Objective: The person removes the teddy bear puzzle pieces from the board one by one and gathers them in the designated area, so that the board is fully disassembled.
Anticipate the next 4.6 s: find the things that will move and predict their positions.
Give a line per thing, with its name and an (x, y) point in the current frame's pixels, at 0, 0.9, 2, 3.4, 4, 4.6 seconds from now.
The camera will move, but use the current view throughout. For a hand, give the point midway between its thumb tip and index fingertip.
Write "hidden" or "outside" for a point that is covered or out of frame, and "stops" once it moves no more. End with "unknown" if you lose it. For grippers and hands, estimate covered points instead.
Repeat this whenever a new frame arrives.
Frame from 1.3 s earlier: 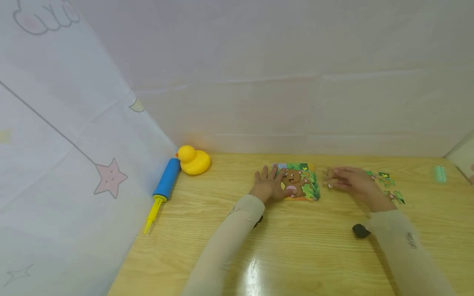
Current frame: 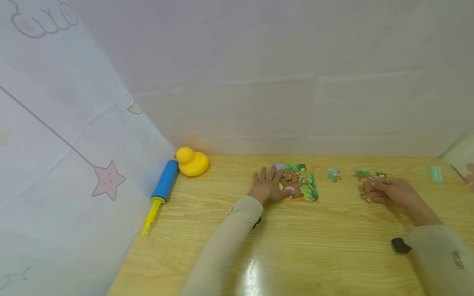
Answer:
right hand: (363, 182) (370, 182) (332, 171) (280, 175) stops

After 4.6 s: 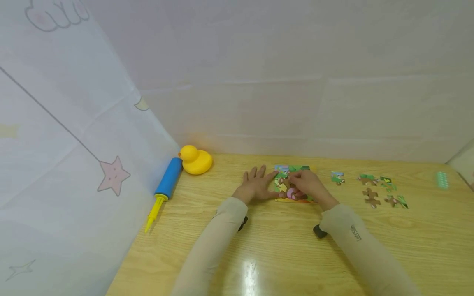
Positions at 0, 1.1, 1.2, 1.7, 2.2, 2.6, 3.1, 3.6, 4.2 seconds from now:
green, yellow and brown edge puzzle piece: (282, 182) (283, 181) (283, 181) (286, 180) (308, 177) (323, 180) (339, 188) (343, 191) (345, 192)
right hand: (282, 179) (284, 178) (284, 178) (288, 176) (307, 172) (323, 173) (339, 180) (343, 184) (348, 180)

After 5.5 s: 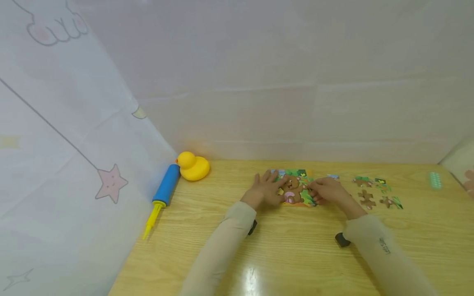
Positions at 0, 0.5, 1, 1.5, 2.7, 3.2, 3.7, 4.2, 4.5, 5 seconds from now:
green leafy corner puzzle piece: (307, 198) (307, 197) (308, 197) (309, 196) (341, 196) (364, 204) (382, 212) (397, 218) (399, 218) (402, 220)
right hand: (302, 188) (304, 191) (304, 191) (304, 190) (335, 189) (359, 196) (374, 202) (396, 208) (400, 209) (405, 208)

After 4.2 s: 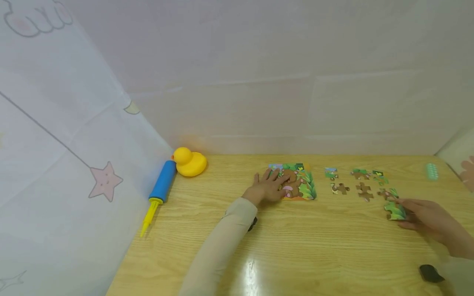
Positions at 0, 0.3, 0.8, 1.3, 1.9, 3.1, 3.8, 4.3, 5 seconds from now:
right hand: (394, 201) (397, 201) (402, 200) (405, 198) (367, 187) (293, 182) stops

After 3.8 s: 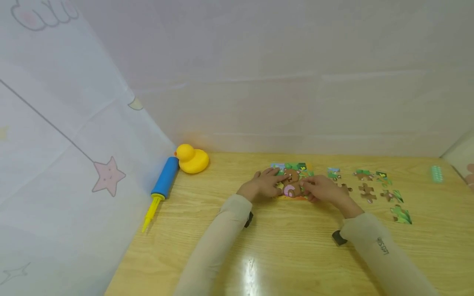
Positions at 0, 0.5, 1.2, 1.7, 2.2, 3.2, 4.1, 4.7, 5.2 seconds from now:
pink and brown bear-belly puzzle piece: (294, 192) (293, 190) (293, 189) (298, 188) (319, 185) (371, 197) (374, 210) stops
right hand: (294, 184) (294, 184) (294, 183) (297, 180) (318, 176) (368, 188) (374, 201) (382, 199) (360, 190)

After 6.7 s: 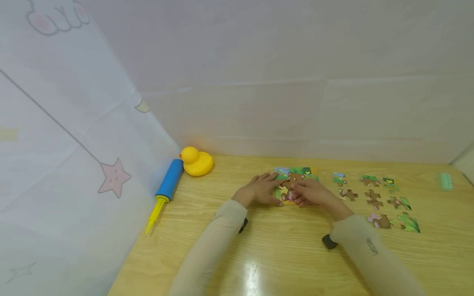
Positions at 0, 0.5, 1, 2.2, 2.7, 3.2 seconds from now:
yellow and brown bear-foot corner puzzle piece: (284, 196) (285, 195) (285, 194) (300, 192) (330, 191) hidden
right hand: (286, 187) (286, 191) (285, 188) (299, 181) (324, 184) unknown

